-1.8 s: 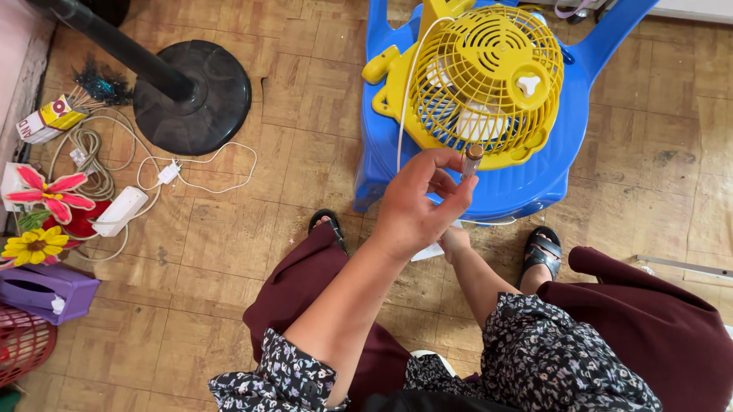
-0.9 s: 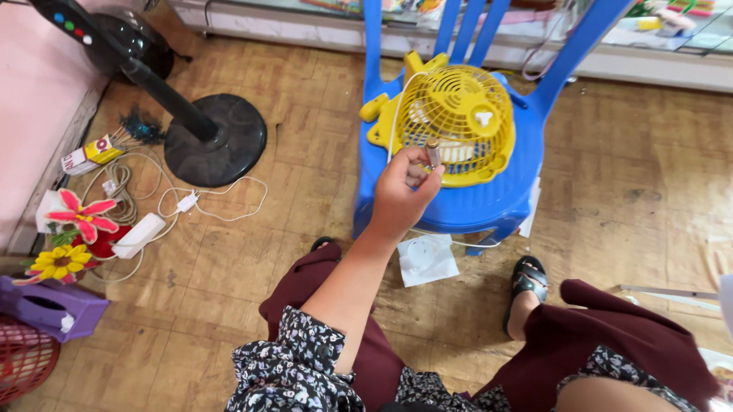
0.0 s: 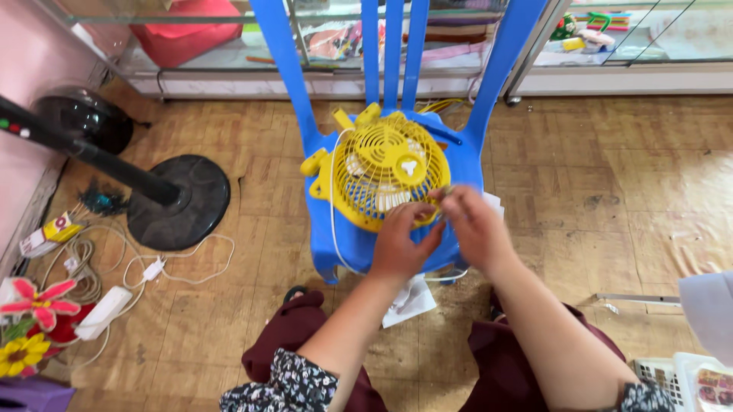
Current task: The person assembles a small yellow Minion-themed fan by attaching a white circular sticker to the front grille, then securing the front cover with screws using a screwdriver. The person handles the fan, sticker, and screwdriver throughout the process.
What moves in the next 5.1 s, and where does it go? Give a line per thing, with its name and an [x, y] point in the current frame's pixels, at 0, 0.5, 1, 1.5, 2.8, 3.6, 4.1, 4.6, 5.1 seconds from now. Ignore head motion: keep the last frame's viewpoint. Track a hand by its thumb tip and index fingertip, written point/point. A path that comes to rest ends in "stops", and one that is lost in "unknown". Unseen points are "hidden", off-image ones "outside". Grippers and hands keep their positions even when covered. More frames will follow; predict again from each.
small yellow fan: [386, 172] [385, 170] [371, 184] [370, 190] stops
clear-handled screwdriver: [441, 206] [455, 176] [461, 171] hidden [451, 173] stops
orange-handled screwdriver: [441, 145] [441, 145] [441, 145] hidden [453, 200] [431, 209] [430, 214] [433, 213] [427, 219]
left hand: [442, 228]/[432, 208] [444, 227]/[445, 207] [394, 217]/[380, 185] [368, 227]/[364, 197] [364, 235]/[374, 205] [363, 235]/[372, 205] [361, 236]/[371, 206] [415, 230]/[418, 202] [429, 226]/[435, 213]
right hand: [448, 201]/[445, 193] [442, 181]/[440, 180] [465, 185]/[466, 166] [434, 151]/[430, 132] [447, 199]/[456, 200] [427, 222]/[425, 199] [442, 223]/[427, 194] [444, 213]/[436, 189] [443, 220]/[424, 209]

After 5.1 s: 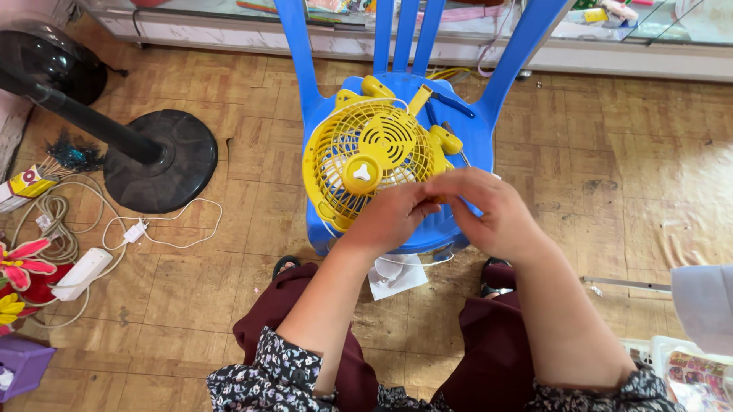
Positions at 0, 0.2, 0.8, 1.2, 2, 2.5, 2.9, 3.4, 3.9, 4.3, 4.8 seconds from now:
orange-handled screwdriver: [436, 200] [436, 199] [426, 196] [431, 194] [425, 198] [434, 191] [428, 195] [433, 191] [432, 192] [435, 188] [438, 185]
left hand: [437, 208]/[444, 193] [436, 209]/[441, 195] [430, 207]/[432, 180] [439, 206]/[425, 196] [435, 209]/[441, 193] [434, 204]/[434, 189] stops
right hand: [454, 202]/[434, 189] [433, 186]/[441, 175] [435, 193]/[425, 174] [440, 186]/[449, 175] [436, 197]/[425, 186] [447, 193]/[438, 177] [441, 197]/[434, 180] [446, 190]/[445, 175] [438, 188]/[445, 173] [436, 194]/[444, 173] [444, 185]/[445, 172]

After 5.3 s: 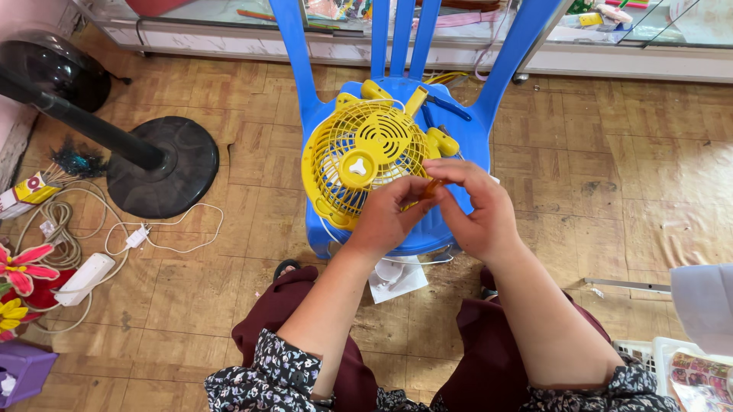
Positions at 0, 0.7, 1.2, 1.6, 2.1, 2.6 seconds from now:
orange-handled screwdriver: [432, 188] [424, 194] [428, 186] [416, 192] [422, 186] [429, 184]
left hand: [433, 202]/[433, 185] [432, 205]/[427, 190] [425, 201]/[427, 183] [430, 195]/[417, 166] [400, 198]/[404, 139] [404, 212]/[416, 151]
right hand: [438, 193]/[434, 174] [425, 196]/[431, 184] [437, 183]/[420, 165] [423, 194]/[411, 172] [445, 184]/[431, 137] [456, 154]/[440, 121]

